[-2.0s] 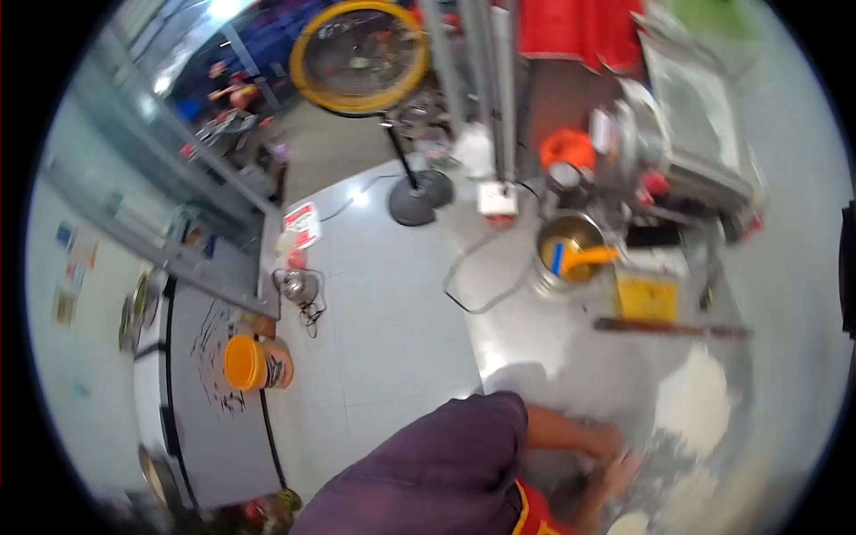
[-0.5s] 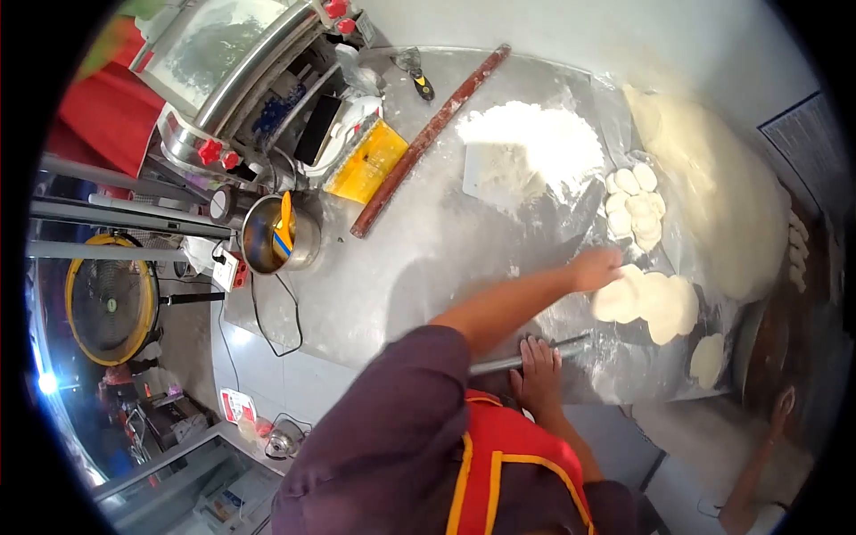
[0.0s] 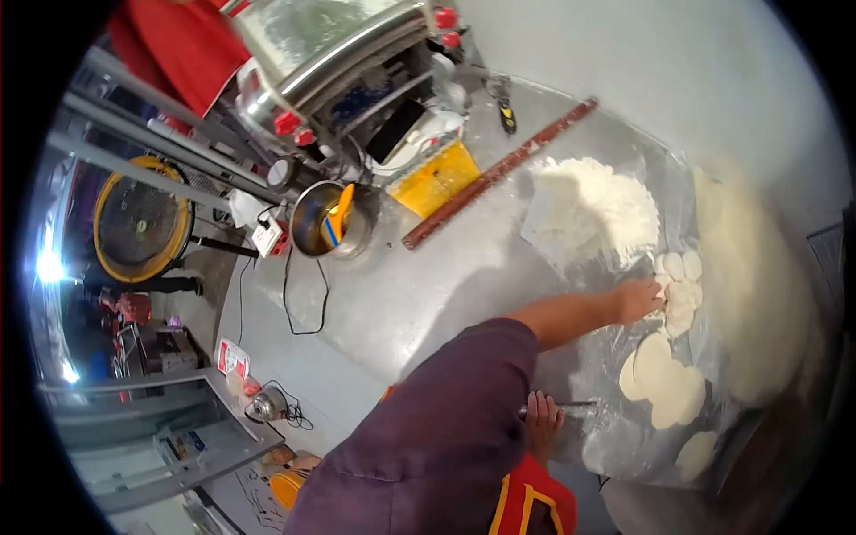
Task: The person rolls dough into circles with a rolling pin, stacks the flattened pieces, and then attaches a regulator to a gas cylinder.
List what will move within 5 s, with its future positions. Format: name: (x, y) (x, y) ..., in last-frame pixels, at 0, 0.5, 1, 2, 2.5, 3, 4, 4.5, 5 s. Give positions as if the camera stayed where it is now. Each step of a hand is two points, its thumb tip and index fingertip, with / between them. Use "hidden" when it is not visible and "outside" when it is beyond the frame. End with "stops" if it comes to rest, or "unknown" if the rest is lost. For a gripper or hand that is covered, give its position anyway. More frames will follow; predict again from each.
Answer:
metal rolling pin: (538, 411) (536, 413) (534, 412) (528, 410) (530, 410) (531, 410) (533, 383) (571, 318) (545, 364)
round dough piece: (661, 290) (564, 310) (566, 299) (570, 277) (622, 290) (600, 310) (549, 351) (549, 351) (559, 350)
left hand: (642, 308)/(652, 303) (561, 328)/(564, 316) (540, 355)/(550, 328) (563, 294)/(569, 277) (616, 305)/(629, 288) (562, 356)/(581, 339) (498, 368)/(509, 340) (575, 262)/(580, 228) (552, 341)/(562, 319)
right hand: (515, 416)/(533, 396) (521, 408)/(538, 390) (527, 401)/(544, 383) (518, 420)/(538, 397) (518, 419)/(538, 397) (519, 418)/(539, 400) (542, 402)/(564, 386) (615, 294)/(641, 281) (550, 380)/(565, 369)

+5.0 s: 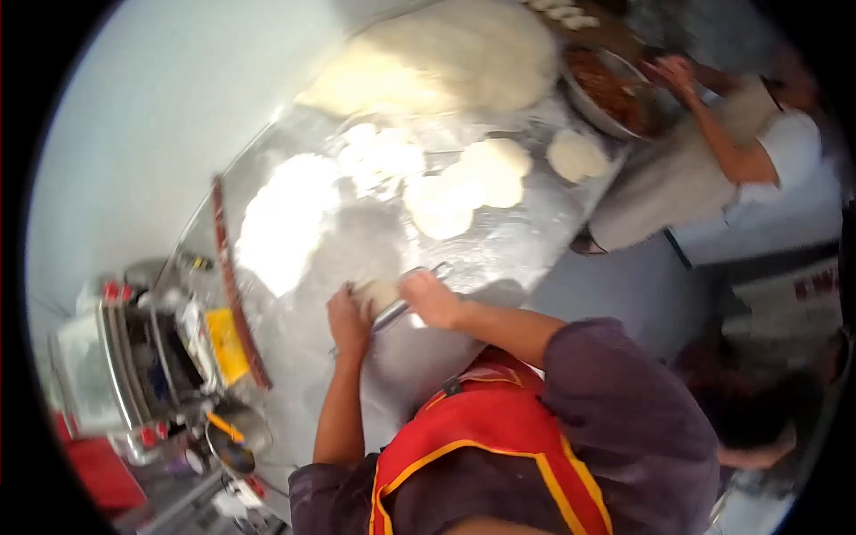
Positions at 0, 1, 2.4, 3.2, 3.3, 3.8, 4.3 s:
metal rolling pin: (392, 312) (408, 321) (407, 332) (400, 331) (418, 342) (425, 334) (418, 339)
round dough piece: (377, 297) (381, 324) (380, 337) (374, 347) (374, 345) (435, 213) (435, 213)
round dough piece: hidden hidden hidden hidden hidden (370, 173) (334, 210)
left hand: (368, 301)/(350, 285) (377, 322)/(368, 317) (362, 339)/(364, 340) (363, 332)/(359, 332) (370, 324)/(366, 324) (399, 170)/(380, 156) (338, 216)/(325, 209)
right hand: (411, 310)/(403, 294) (383, 300)/(381, 271) (397, 329)/(383, 300) (387, 329)/(375, 302) (420, 351)/(402, 326) stops

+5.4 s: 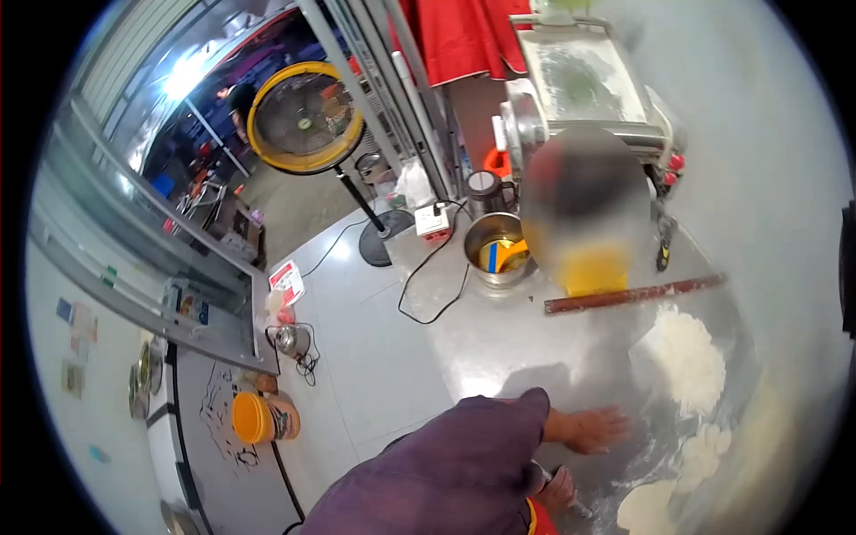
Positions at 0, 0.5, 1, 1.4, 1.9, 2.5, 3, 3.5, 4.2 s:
metal rolling pin: (548, 479) (546, 479) (544, 480) (560, 466) (620, 438) (582, 451) (558, 470) (551, 493) (575, 475)
round dough piece: hidden hidden (602, 443) (592, 450) (592, 450) (592, 450) (614, 436) (646, 437) (579, 452)
left hand: (604, 454)/(626, 435) (612, 457)/(640, 430) (593, 451)/(597, 444) (555, 460)/(574, 437) (636, 419)/(655, 392) (583, 451)/(604, 428) (618, 446)/(623, 435) (634, 460)/(661, 443) (598, 449)/(604, 441)
right hand: (544, 474)/(567, 466) (557, 464)/(582, 459) (562, 473)/(586, 470) (573, 472)/(598, 470) (651, 437)/(671, 430) (579, 475)/(611, 471) (556, 497)/(574, 493) (553, 519)/(569, 510) (595, 461)/(617, 459)

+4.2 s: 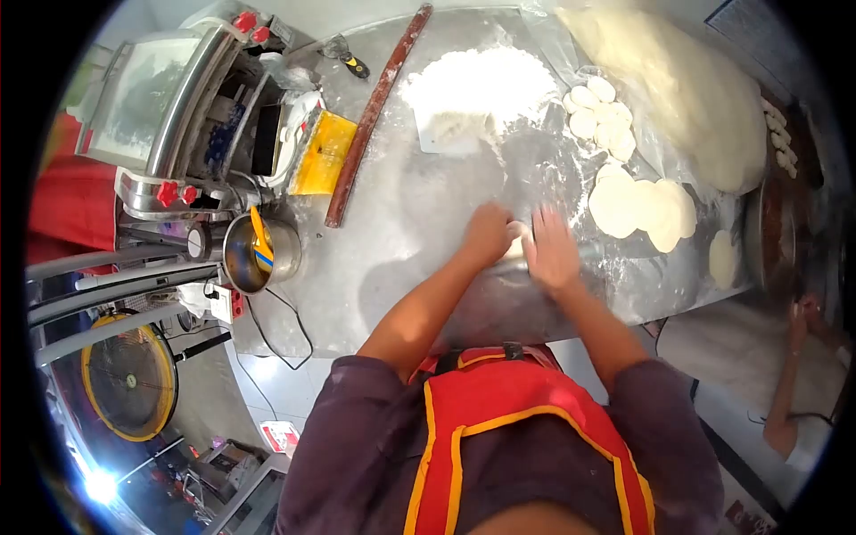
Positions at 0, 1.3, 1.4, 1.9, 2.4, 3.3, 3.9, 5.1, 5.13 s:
metal rolling pin: (531, 266) (522, 240) (523, 245) (515, 251) (513, 247) (515, 243) (532, 294) stops
round dough piece: (512, 243) (502, 255) (501, 261) (497, 263) (495, 261) (482, 259) (613, 201) stops
left hand: (515, 229)/(510, 218) (501, 226)/(491, 230) (497, 229)/(489, 231) (493, 237)/(489, 235) (490, 239)/(484, 240) (484, 250)/(475, 245) (588, 129)/(576, 117) (542, 228)/(540, 195) (545, 226)/(543, 193)
right hand: (526, 239)/(539, 213) (500, 196)/(511, 171) (500, 208)/(508, 182) (491, 213)/(498, 186) (489, 209)/(494, 183) (480, 207)/(490, 181) (517, 312)/(520, 282) stops

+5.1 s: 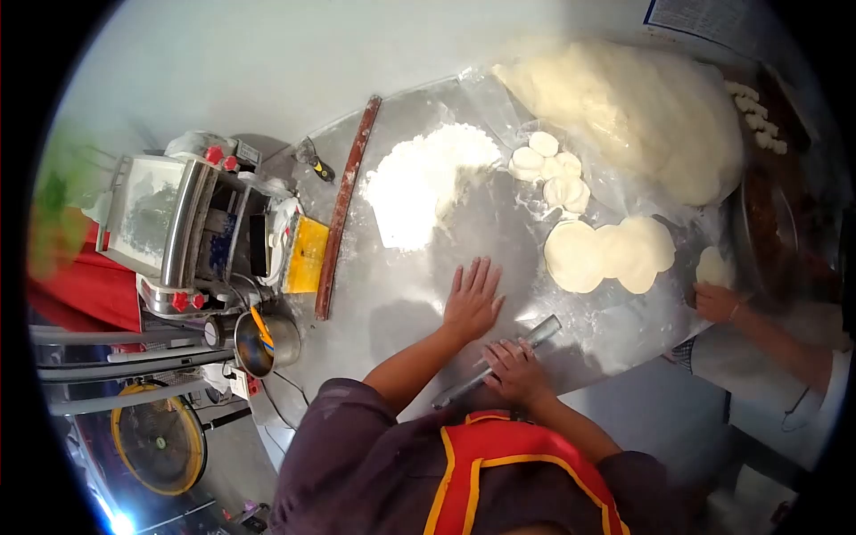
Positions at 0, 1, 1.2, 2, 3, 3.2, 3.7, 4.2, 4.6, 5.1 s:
metal rolling pin: (499, 365) (453, 345) (446, 298) (485, 353) (487, 321) (499, 351) (491, 353) (491, 357) (478, 328) (480, 338)
round dough piece: hidden (448, 335) (448, 335) (455, 321) (465, 329) (456, 339) (451, 338) (449, 346) (452, 341) (461, 332)
left hand: (502, 298)/(496, 267) (431, 345)/(405, 320) (413, 268)/(385, 246) (445, 303)/(434, 287) (458, 308)/(454, 304) (441, 320)/(438, 318) (438, 319)/(432, 320) (433, 325)/(430, 324) (451, 325)/(445, 319) (452, 335)/(451, 337)
right hand: (487, 377)/(489, 352) (484, 337)/(482, 310) (467, 263)/(470, 233) (504, 351)/(496, 338) (453, 287)/(465, 261) (476, 356)/(482, 325) (475, 352)/(483, 318) (474, 358)/(479, 327) (452, 308)/(461, 282) (454, 329)/(447, 310)

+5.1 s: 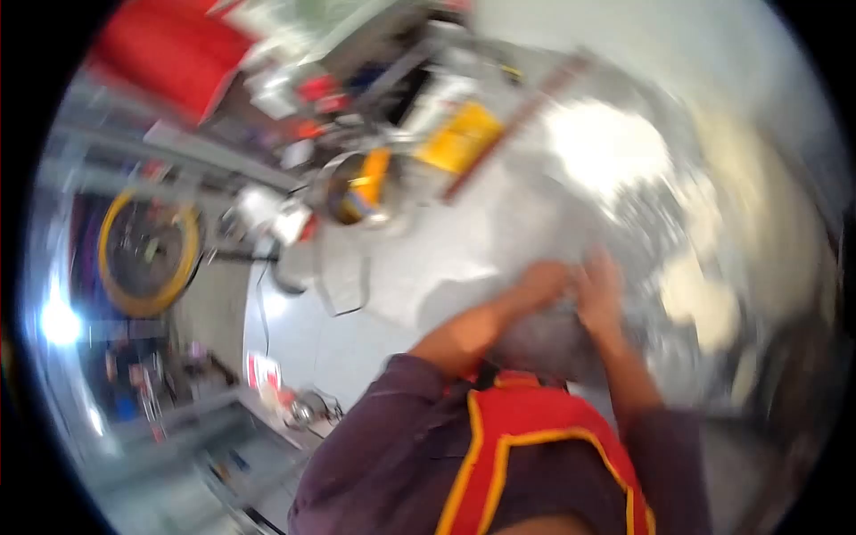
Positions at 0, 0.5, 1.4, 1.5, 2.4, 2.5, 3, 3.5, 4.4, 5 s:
metal rolling pin: (582, 305) (577, 314) (593, 337) (593, 337) (586, 338) (588, 339) (581, 340) (578, 342) (573, 322) (569, 309)
round dough piece: (562, 291) (568, 288) (671, 288) (671, 288) (675, 285) (674, 284) (677, 284) hidden hidden hidden
round dough piece: hidden hidden (673, 188) (663, 197) (637, 200) (634, 200) (616, 202) (571, 275) (574, 285) (576, 291)
left hand: (563, 288)/(556, 290) (565, 282)/(560, 279) (680, 204)/(676, 179) (672, 214)/(668, 191) (654, 290)/(653, 271) (645, 300)/(650, 278) (619, 212)/(620, 204) (580, 290)/(577, 275) (609, 280)/(610, 249) (550, 310)/(547, 284)
right hand: (575, 284)/(580, 263) (578, 284)/(591, 260) (572, 349)/(584, 323) (572, 348)/(584, 321) (572, 349)/(584, 325) (573, 349)/(586, 324) (573, 349)/(585, 323) (564, 332)/(570, 308) (571, 322)/(578, 299) (583, 307)/(591, 288)

